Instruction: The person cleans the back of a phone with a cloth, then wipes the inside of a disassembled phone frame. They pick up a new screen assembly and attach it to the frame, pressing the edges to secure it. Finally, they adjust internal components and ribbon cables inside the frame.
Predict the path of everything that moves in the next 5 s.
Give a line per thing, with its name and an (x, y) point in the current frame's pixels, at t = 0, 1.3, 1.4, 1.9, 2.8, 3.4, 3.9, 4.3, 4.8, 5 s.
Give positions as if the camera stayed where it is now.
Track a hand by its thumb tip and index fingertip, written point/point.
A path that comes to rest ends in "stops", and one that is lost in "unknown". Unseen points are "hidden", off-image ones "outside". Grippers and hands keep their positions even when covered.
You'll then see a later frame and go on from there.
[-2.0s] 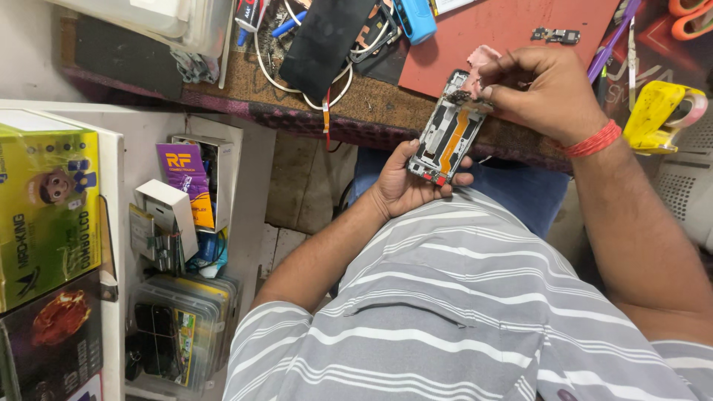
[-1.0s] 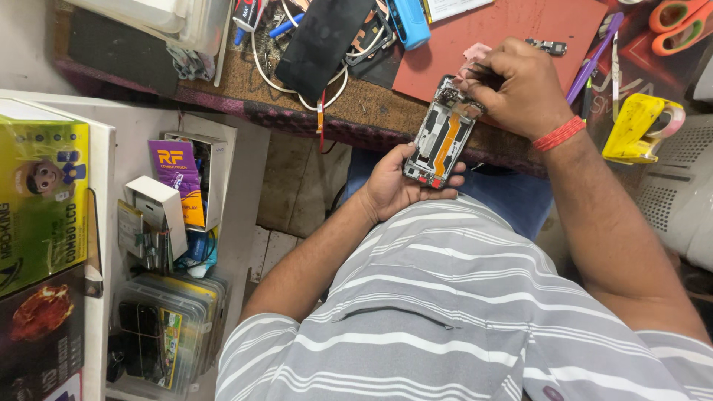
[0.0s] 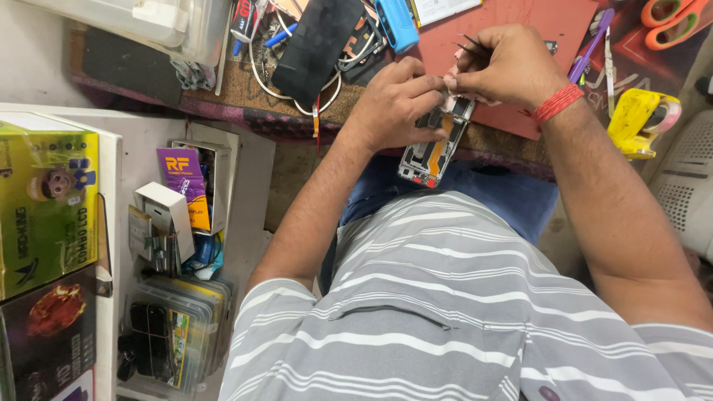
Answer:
disassembled phone frame: (439, 138) (437, 136) (437, 136) (436, 137) (442, 108) (418, 142) (416, 141) (415, 148) (419, 149) (422, 148)
pink cloth: (456, 78) (462, 70) (463, 70) (464, 65) (483, 54) (474, 78) (502, 72) (529, 67) (496, 71) hidden
black tweezers: (477, 49) hidden hidden hidden (543, 50) (531, 79) (564, 71) (595, 63) (582, 72) hidden
left hand: (439, 135)/(440, 100) (440, 119)/(431, 101) (441, 119)/(432, 102) (445, 128)/(434, 98) (441, 155)/(425, 95) (384, 137)/(431, 129) (380, 137)/(428, 128) (377, 151)/(431, 136) (382, 152)/(436, 136) (385, 152)/(436, 137)
right hand: (451, 80)/(464, 69) (463, 94)/(467, 81) (462, 91)/(467, 82) (464, 89)/(467, 79) (501, 52)/(506, 49) (479, 78)/(486, 72) (569, 50)/(568, 67) (562, 54)/(548, 73) (528, 78)/(526, 79) unknown

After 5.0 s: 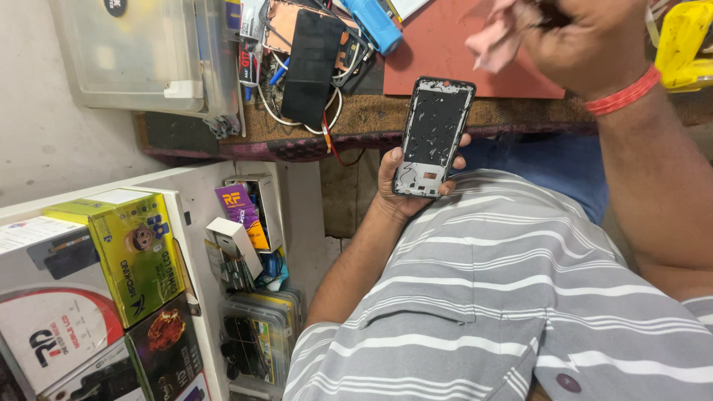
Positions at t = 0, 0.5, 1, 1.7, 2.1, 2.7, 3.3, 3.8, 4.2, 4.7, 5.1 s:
disassembled phone frame: (435, 136) (441, 106) (390, 143) (280, 138) (272, 137) (433, 74) (512, 54) (458, 62) (442, 43) (463, 48) (494, 52)
black phone screen assembly: (312, 68) (312, 68) (312, 68) (308, 57) (340, 40) (564, 22) (570, 55) (622, 21) (641, 39) (594, 64) (557, 73)
left hand: (397, 150)/(449, 121) (439, 152)/(417, 76) (389, 184)/(384, 123) (273, 150)/(259, 103) (263, 155)/(257, 101) (412, 116)/(440, 41) (480, 90)/(519, 22) (428, 69)/(481, 35) (415, 55)/(430, 8) (457, 73)/(439, 11) (494, 80)/(468, 9)

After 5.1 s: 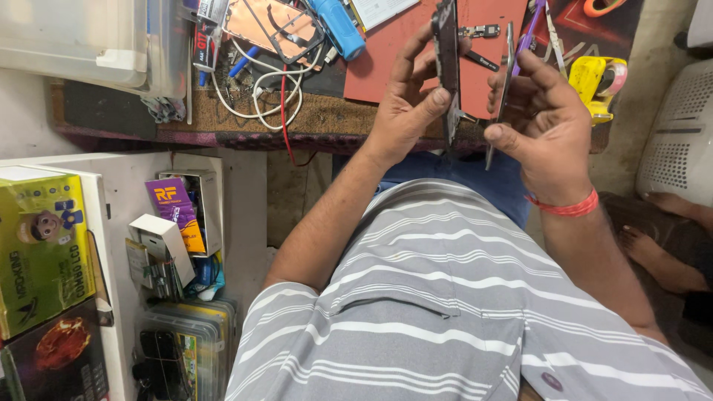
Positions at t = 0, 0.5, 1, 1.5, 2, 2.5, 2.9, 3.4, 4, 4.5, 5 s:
disassembled phone frame: (448, 74) (449, 87) (444, 90) (443, 95) (441, 94) (436, 92) (439, 95) (436, 102) (420, 94) (424, 96) (431, 96)
black phone screen assembly: (500, 96) (475, 84) (468, 90) (455, 96) (451, 95) (448, 93) (444, 96) (440, 102) (422, 94) (424, 95) (431, 95)
left hand: (447, 98)/(428, 32) (456, 103)/(436, 37) (452, 110)/(431, 43) (443, 110)/(429, 47) (441, 107)/(426, 49) (438, 106)/(422, 54) (440, 113)/(425, 56) (434, 118)/(425, 61) (401, 86)/(412, 65) (398, 70)/(413, 75) (400, 75)/(415, 77)
right hand: (489, 131)/(520, 61) (471, 108)/(480, 47) (465, 110)/(472, 51) (456, 112)/(459, 55) (451, 112)/(457, 53) (447, 115)/(452, 59) (443, 125)/(451, 73) (438, 135)/(444, 85) (435, 159)/(437, 114) (450, 149)/(433, 134) (453, 144)/(474, 109)

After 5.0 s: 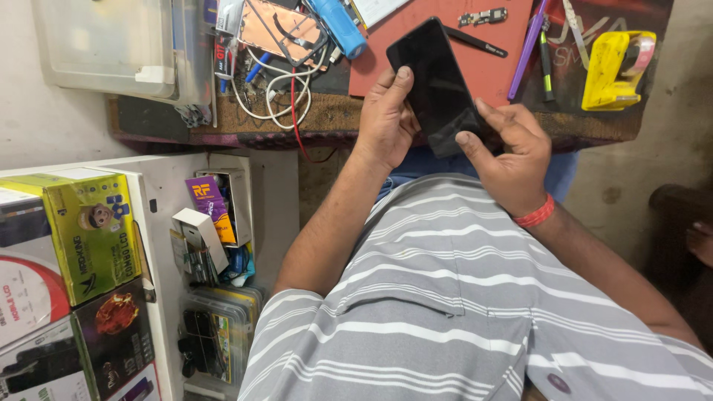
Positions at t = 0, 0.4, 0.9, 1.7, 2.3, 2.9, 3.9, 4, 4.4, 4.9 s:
disassembled phone frame: (436, 88) (458, 108) (474, 127) (469, 139) (485, 169) (477, 151) (486, 165) (484, 164) (488, 157) (491, 146)
black phone screen assembly: (436, 87) (458, 109) (474, 129) (470, 139) (487, 169) (478, 151) (488, 165) (485, 164) (488, 157) (491, 146)
left hand: (405, 69)/(421, 70) (435, 95)/(450, 83) (452, 115)/(464, 86) (449, 116)/(463, 97) (448, 121)/(474, 130) (462, 125)/(471, 112) (461, 138)/(483, 116) (464, 134)/(481, 119) (459, 131)/(472, 125) (462, 120)/(470, 117)
right hand: (459, 136)/(479, 99) (469, 89)/(482, 69) (502, 112)/(509, 101) (469, 108)/(497, 77) (469, 160)/(503, 106) (465, 214)/(482, 179) (470, 219)/(483, 201) (468, 220)/(479, 202) (481, 223)/(502, 200) (489, 198)/(542, 159)

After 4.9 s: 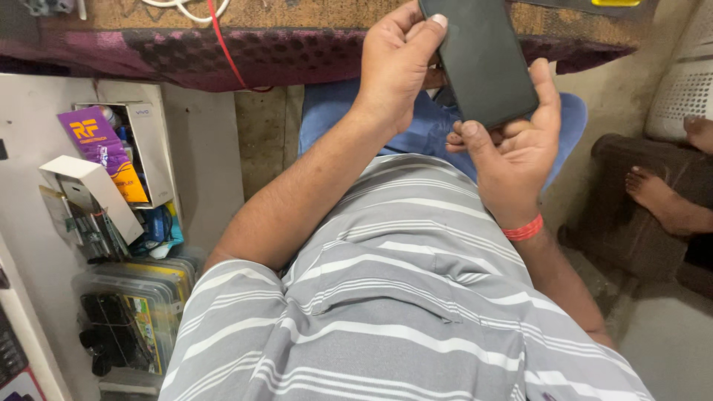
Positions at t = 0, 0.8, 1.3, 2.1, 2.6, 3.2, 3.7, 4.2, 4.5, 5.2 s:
disassembled phone frame: (478, 53) (496, 94) (491, 118) (500, 131) (478, 119) (458, 29) (446, 30) (440, 31) (436, 33) (420, 41)
black phone screen assembly: (478, 53) (496, 94) (490, 120) (500, 131) (478, 119) (458, 29) (446, 30) (440, 31) (437, 33) (425, 42)
left hand: (442, 19)/(452, 16) (464, 38)/(481, 31) (479, 80)/(489, 81) (517, 72)/(525, 84) (494, 47)/(487, 71) outside outside outside outside outside
right hand: (474, 122)/(538, 70) (516, 151)/(533, 141) (522, 124)/(577, 92) (563, 88)/(572, 106) (522, 52)/(538, 75) (483, 55)/(531, 13) (478, 92)/(488, 76) (430, 117)/(444, 96) (407, 104)/(418, 52) (413, 109)/(437, 49)

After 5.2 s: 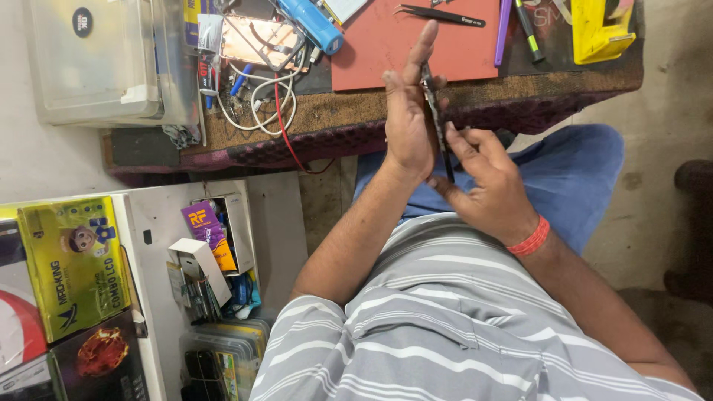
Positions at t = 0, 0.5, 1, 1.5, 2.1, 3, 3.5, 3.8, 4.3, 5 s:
disassembled phone frame: (437, 123) (475, 132) (440, 120) (444, 118) (448, 115) (451, 110) (452, 111) (455, 110) (458, 110) (464, 112)
left hand: (395, 68)/(431, 32) (433, 94)/(428, 44) (391, 88)/(463, 80) (383, 91)/(462, 74) (386, 88)/(470, 75) (388, 92)/(478, 78) (390, 97)/(480, 80) (393, 99)/(480, 79) (400, 103)/(488, 87) (417, 101)/(490, 89)
right hand: (440, 173)/(450, 127) (493, 153)/(487, 134) (464, 150)/(488, 116) (422, 191)/(436, 126) (429, 159)/(446, 108) (439, 119)/(461, 108) (439, 118)/(449, 110) (446, 123)/(449, 106) (447, 124)/(453, 100) (454, 117)/(450, 103)

